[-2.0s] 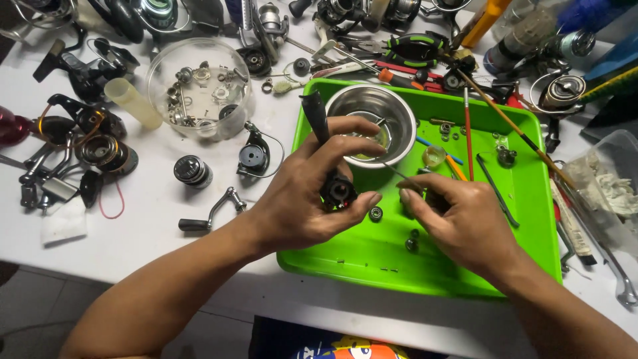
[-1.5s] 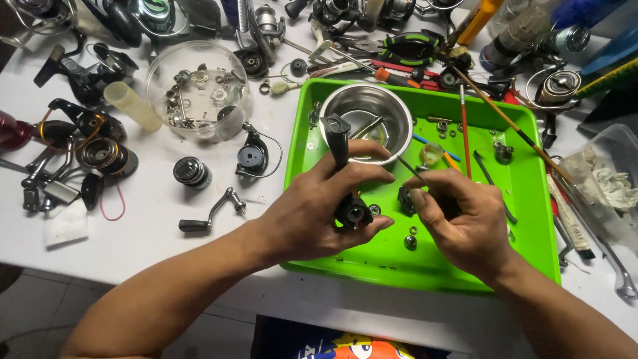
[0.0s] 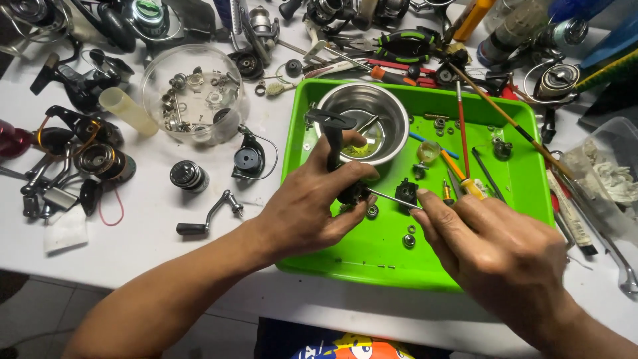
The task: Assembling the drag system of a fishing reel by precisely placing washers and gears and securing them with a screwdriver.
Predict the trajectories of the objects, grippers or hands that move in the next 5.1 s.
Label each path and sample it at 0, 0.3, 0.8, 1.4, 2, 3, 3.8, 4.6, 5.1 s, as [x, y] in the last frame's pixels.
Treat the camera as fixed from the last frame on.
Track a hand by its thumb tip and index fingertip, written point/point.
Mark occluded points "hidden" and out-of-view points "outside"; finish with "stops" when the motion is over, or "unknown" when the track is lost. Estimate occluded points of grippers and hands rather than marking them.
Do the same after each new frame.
black fishing reel body: [350, 191] [351, 191] [349, 191] [347, 197] [355, 250] [388, 234] [381, 228] [463, 165] [469, 154]
screwdriver with clear yellowish handle: [415, 207] [413, 209] [411, 215] [441, 188] [453, 183] [459, 161] [450, 159] [506, 130] [541, 112]
left hand: [370, 202]/[374, 177] [369, 203]/[373, 181] [366, 207]/[375, 174] [379, 226]/[388, 186] [352, 270]/[406, 250] [364, 211]/[392, 197] [366, 207]/[383, 184] [354, 181]/[369, 149] [358, 176]/[363, 155]
right hand: [416, 214]/[419, 197] [414, 214]/[419, 200] [414, 220]/[419, 208] [442, 204]/[442, 180] [416, 213]/[428, 157] [437, 172]/[443, 137] [438, 171]/[441, 139] [562, 112]/[590, 80] [544, 106]/[562, 74]

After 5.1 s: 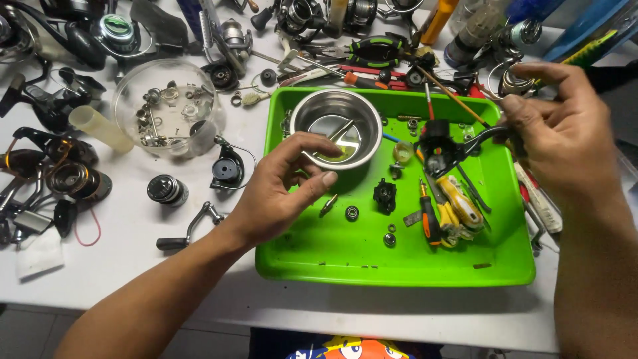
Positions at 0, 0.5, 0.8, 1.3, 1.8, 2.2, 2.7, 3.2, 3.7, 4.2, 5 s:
black fishing reel body: [441, 152] [383, 236] [386, 237] [163, 195] [157, 226] [158, 216] [151, 219] stops
screwdriver with clear yellowish handle: [501, 108] [412, 155] [436, 145] [469, 120] [465, 155] [415, 211] [403, 206] [378, 216] [319, 222] [344, 224] [344, 224]
small crumpled dirty tissue: [456, 234] [456, 234] [456, 234] [456, 234] [456, 234] [456, 234] [456, 234] [456, 234] [456, 234] [453, 223] [533, 187]
left hand: [333, 179]/[336, 158] [360, 237]/[376, 212] [361, 243]/[373, 222] [157, 224]/[133, 205] [149, 243]/[132, 233] [151, 235]/[134, 226] [141, 236]/[118, 223] [272, 195]/[259, 168] [320, 156]/[317, 131] [329, 162]/[326, 136] [341, 178]/[347, 164]
right hand: [504, 102]/[518, 72] [410, 168]/[403, 129] [436, 149]/[425, 110] [471, 127]/[458, 106] [456, 168]/[458, 138] [429, 238]/[417, 208] [407, 225]/[399, 198] [397, 247]/[373, 211] [367, 245]/[327, 217] [451, 238]/[450, 212] [460, 196]/[451, 173]

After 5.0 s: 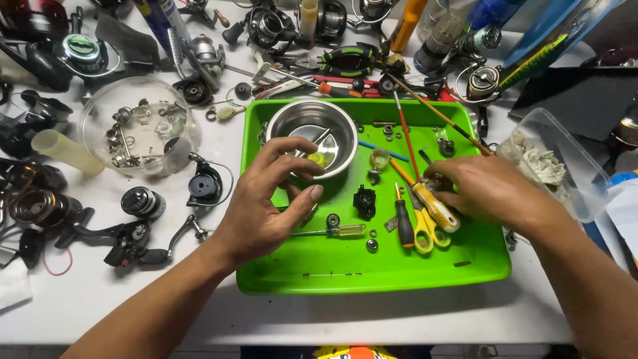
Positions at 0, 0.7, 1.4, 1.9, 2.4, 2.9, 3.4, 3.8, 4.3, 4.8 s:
small crumpled dirty tissue: [502, 187] [555, 158] hidden hidden hidden hidden hidden hidden hidden hidden
clean white tissue: hidden hidden outside [544, 167] [413, 131] [303, 100] [363, 125] [357, 149] [385, 147] [383, 149]
left hand: [317, 191]/[321, 177] [278, 164]/[280, 155] [293, 175]/[294, 163] [290, 171]/[292, 161] [303, 175]/[307, 153] [297, 145]/[318, 101] [357, 140]/[369, 134] [349, 126]/[350, 165] [368, 157]/[368, 113] [368, 156]/[372, 137]
right hand: [437, 199]/[428, 176] [559, 162]/[565, 152] unknown

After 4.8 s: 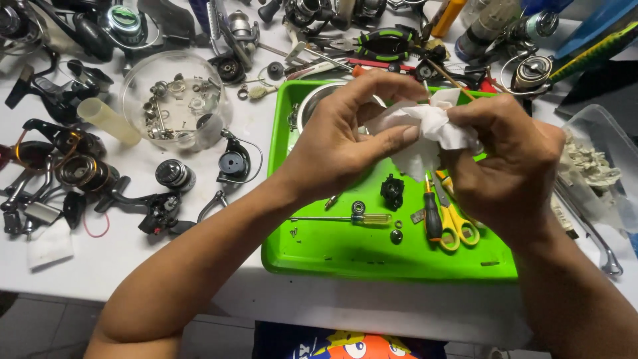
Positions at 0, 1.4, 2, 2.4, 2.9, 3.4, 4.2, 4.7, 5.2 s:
clean white tissue: [424, 128] [470, 187] stops
round black bearing ring: [358, 207] [356, 208] [367, 170] [363, 132] [356, 118] [360, 112] [356, 111] [357, 117] [354, 117]
left hand: [409, 133]/[415, 112] [336, 204]/[329, 187] [342, 179]/[346, 153] [355, 139]/[358, 127] [353, 121]/[354, 111] [358, 117]/[355, 109] [353, 115]/[356, 103] [355, 122]/[356, 112] [352, 118]/[356, 104]
right hand: [446, 128]/[450, 121] [372, 206]/[367, 198] [373, 184]/[368, 168] [372, 135]/[361, 139] [361, 122]/[362, 133] [359, 115]/[364, 130] [363, 111]/[363, 113] [364, 117]/[360, 113] [363, 119]/[358, 108]

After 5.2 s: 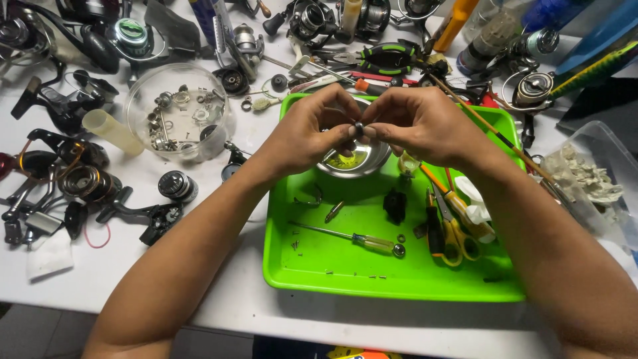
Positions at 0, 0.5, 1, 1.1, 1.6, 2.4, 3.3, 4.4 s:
round black bearing ring: [359, 131] [360, 133] [364, 129] [366, 128] [362, 127] [362, 132] [376, 137] [377, 143]
left hand: [356, 132]/[361, 118] [358, 136]/[363, 120] [364, 138]/[361, 114] [363, 139]/[359, 115] [359, 133]/[365, 111] [361, 136]/[362, 111] [360, 121]/[358, 102] [376, 149]/[371, 131]
right hand: [367, 133]/[362, 122] [369, 135]/[365, 122] [368, 135]/[368, 123] [372, 130]/[372, 122] [373, 127]/[369, 112] [369, 131]/[363, 123] [378, 127]/[376, 127] [379, 134]/[380, 138]

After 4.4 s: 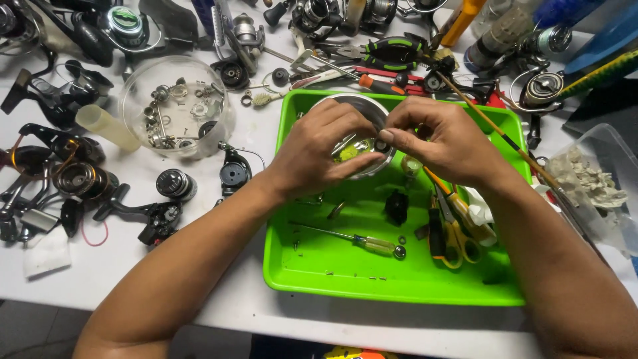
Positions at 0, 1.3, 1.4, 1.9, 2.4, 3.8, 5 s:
round black bearing ring: [382, 145] [377, 212] stops
small metal bushing: [402, 239] [400, 240] [401, 239] [382, 156] hidden hidden hidden
black reel side cover: [396, 207] [396, 207] [396, 207] [396, 207] [396, 207] [389, 198] [370, 137]
left hand: [381, 153]/[377, 134] [368, 137]/[360, 128] [368, 132]/[361, 127] [358, 118]/[352, 119] [357, 122]/[351, 122] [374, 146]/[373, 133] [374, 157]/[370, 118]
right hand: [384, 136]/[385, 140] [416, 241]/[417, 238] [417, 243]/[413, 237] [387, 170]/[389, 154] [385, 160]/[383, 148] [394, 215]/[387, 183] [383, 141]/[381, 131]

